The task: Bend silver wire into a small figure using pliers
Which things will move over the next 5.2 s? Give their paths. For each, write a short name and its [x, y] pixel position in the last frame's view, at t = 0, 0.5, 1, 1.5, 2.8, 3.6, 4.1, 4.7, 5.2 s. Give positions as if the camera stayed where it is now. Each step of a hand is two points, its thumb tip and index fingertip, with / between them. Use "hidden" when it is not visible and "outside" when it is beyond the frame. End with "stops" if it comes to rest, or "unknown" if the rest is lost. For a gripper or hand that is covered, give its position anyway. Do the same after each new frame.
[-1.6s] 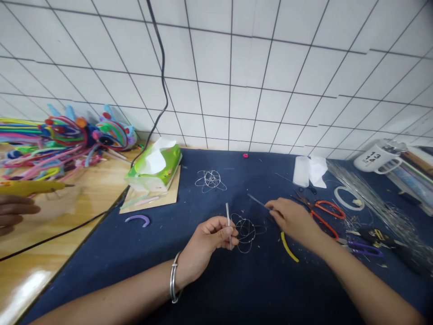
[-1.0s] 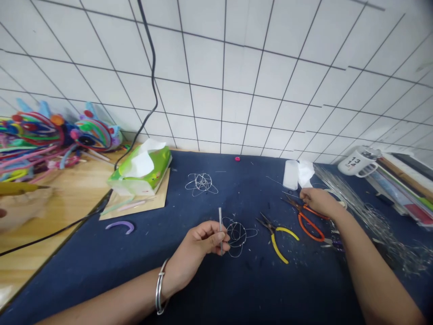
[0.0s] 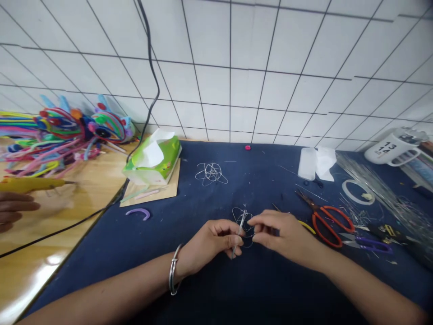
small silver wire figure: [244, 223] [244, 223] [248, 210] [261, 194] stops
bundle of short silver wires: [239, 230] [244, 257] [253, 254] [244, 256] stops
short silver wire piece: hidden hidden hidden hidden [243, 226] [252, 218] [251, 212] [252, 218] [250, 218]
left hand: [243, 240]/[245, 238] [235, 263]/[243, 270] [239, 260]/[248, 262] [236, 248]/[242, 252] [234, 230]/[239, 226] [239, 222]/[241, 226] [246, 220]/[248, 218] [252, 223]/[251, 221] [252, 224]/[250, 223]
right hand: [257, 233]/[251, 227] [254, 257]/[254, 259] [263, 219]/[257, 217] [261, 226]/[255, 223] [259, 228]/[256, 235] [262, 221]/[255, 222] [257, 219]/[256, 218] [256, 220]/[255, 221] [255, 222]/[254, 222]

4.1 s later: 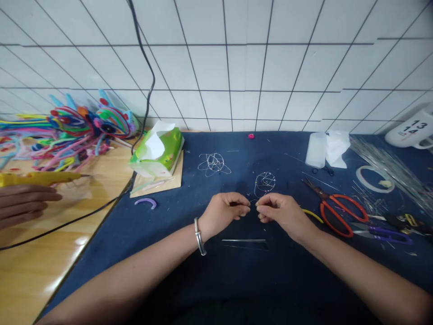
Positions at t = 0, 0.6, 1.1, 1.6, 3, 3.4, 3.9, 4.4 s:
short silver wire piece: [253, 200] [254, 206] [252, 207] [245, 217] [245, 234] stops
short silver wire piece: hidden hidden hidden hidden [252, 219] [254, 216] [252, 208] [254, 210]
left hand: [249, 208]/[251, 207] [254, 212]/[253, 209] [254, 213]/[253, 212] [240, 220]/[242, 219] [238, 220]/[237, 227] [241, 219]/[241, 222] [244, 212]/[248, 213] [254, 217]/[253, 216]
right hand: [259, 208]/[258, 207] [258, 209]/[258, 210] [257, 211]/[257, 211] [261, 244]/[264, 242] [269, 220]/[265, 223] [271, 221]/[266, 226] [261, 217]/[261, 217] [258, 218]/[260, 217]

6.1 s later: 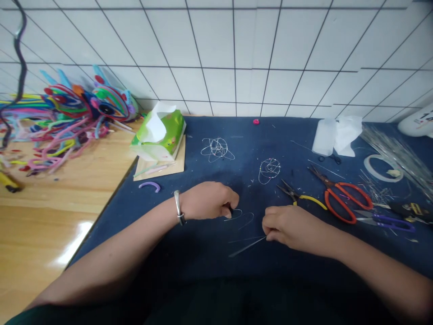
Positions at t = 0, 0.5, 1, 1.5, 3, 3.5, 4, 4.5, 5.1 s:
short silver wire piece: hidden [255, 224] [258, 211] [260, 205] [259, 197] [246, 210] [240, 226] stops
short silver wire piece: hidden hidden hidden hidden hidden hidden hidden [257, 217] [260, 208]
left hand: [230, 210]/[233, 212] [247, 231]/[246, 233] [243, 212]/[241, 219] [248, 208]/[248, 211] [259, 201]/[257, 204] [245, 204]/[247, 208] [243, 216]/[240, 218] [244, 219]/[243, 225] [247, 209]/[246, 215]
right hand: [271, 236]/[274, 238] [271, 222]/[272, 225] [274, 212]/[272, 218] [276, 210]/[269, 214] [262, 204]/[264, 204] [265, 227]/[263, 223] [274, 235]/[275, 240] [273, 213]/[271, 217] [276, 210]/[272, 217]

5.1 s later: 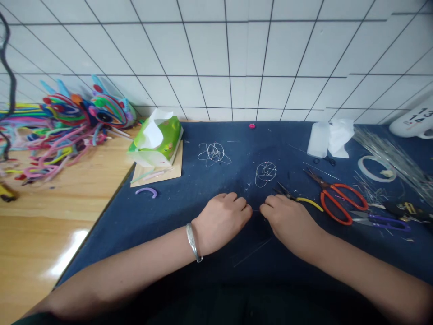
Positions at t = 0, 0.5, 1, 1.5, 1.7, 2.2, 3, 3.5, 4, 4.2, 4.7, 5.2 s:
short silver wire piece: [256, 211] [253, 203] [254, 198] [254, 201] [255, 201] [242, 222] hidden hidden hidden [235, 231] stops
short silver wire piece: hidden hidden hidden hidden hidden hidden [252, 238] [255, 226] [257, 214] [256, 208] [255, 198] [255, 199]
left hand: [243, 213]/[242, 218] [243, 204]/[249, 205] [252, 201]/[253, 201] [254, 202]/[254, 203] [255, 202]/[254, 203] [242, 216]/[245, 219] [245, 240]/[243, 244] [242, 224]/[239, 231] [246, 216]/[244, 221] [243, 209]/[244, 213] [251, 203]/[252, 204] [254, 205]/[255, 206]
right hand: [272, 213]/[268, 220] [265, 209]/[261, 211] [257, 206]/[258, 205] [256, 207]/[259, 207] [256, 207]/[259, 208] [266, 238]/[266, 236] [273, 235]/[275, 238] [269, 227]/[267, 229] [269, 216]/[269, 223] [266, 211]/[265, 214] [259, 206]/[261, 205] [258, 206]/[261, 206]

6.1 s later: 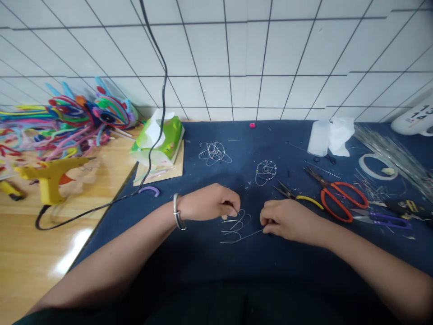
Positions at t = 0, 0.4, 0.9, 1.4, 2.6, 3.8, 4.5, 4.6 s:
short silver wire piece: [252, 235] [255, 235] [255, 217] [255, 214] [255, 200] [254, 201] [237, 210] [237, 209]
left hand: [236, 210]/[237, 217] [242, 217]/[240, 217] [243, 218]/[241, 224] [240, 215]/[241, 222] [256, 202]/[255, 205] [254, 203]/[253, 205] [234, 207]/[248, 205] [234, 206]/[246, 206]
right hand: [267, 230]/[269, 230] [274, 231]/[277, 234] [271, 215]/[268, 220] [271, 216]/[267, 222] [259, 205]/[261, 205] [258, 208]/[257, 207] [297, 217]/[290, 198] [300, 222]/[292, 198]

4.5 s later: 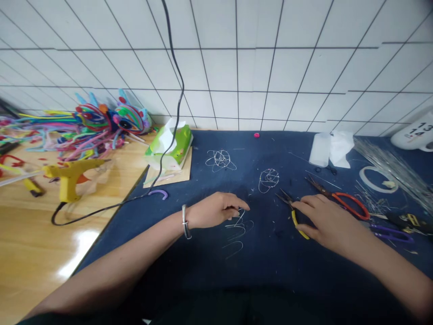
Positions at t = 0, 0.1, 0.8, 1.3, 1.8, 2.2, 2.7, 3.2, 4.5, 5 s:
yellow-handled pliers: [295, 209] [297, 210] [287, 217] [283, 209] [261, 195] [260, 200] [259, 201] [259, 202] [258, 209] [260, 205]
short silver wire piece: [241, 215] [241, 215] [241, 206] [247, 201] [245, 196] [244, 198] [244, 199] [245, 201] [248, 214] [250, 205]
left hand: [239, 212]/[252, 211] [238, 211]/[249, 212] [241, 200]/[241, 202] [249, 196]/[247, 199] [247, 190]/[246, 193] [247, 192]/[245, 197] [248, 194]/[245, 198] [247, 195]/[246, 200] [246, 208]/[254, 213] [252, 199]/[255, 203]
right hand: [298, 225]/[292, 207] [301, 231]/[294, 207] [298, 228]/[286, 205] [282, 220]/[282, 211] [271, 213]/[272, 202] [273, 217]/[272, 205] [273, 217]/[271, 207] [273, 218]/[271, 208] [272, 227]/[273, 221] [273, 219]/[274, 213]

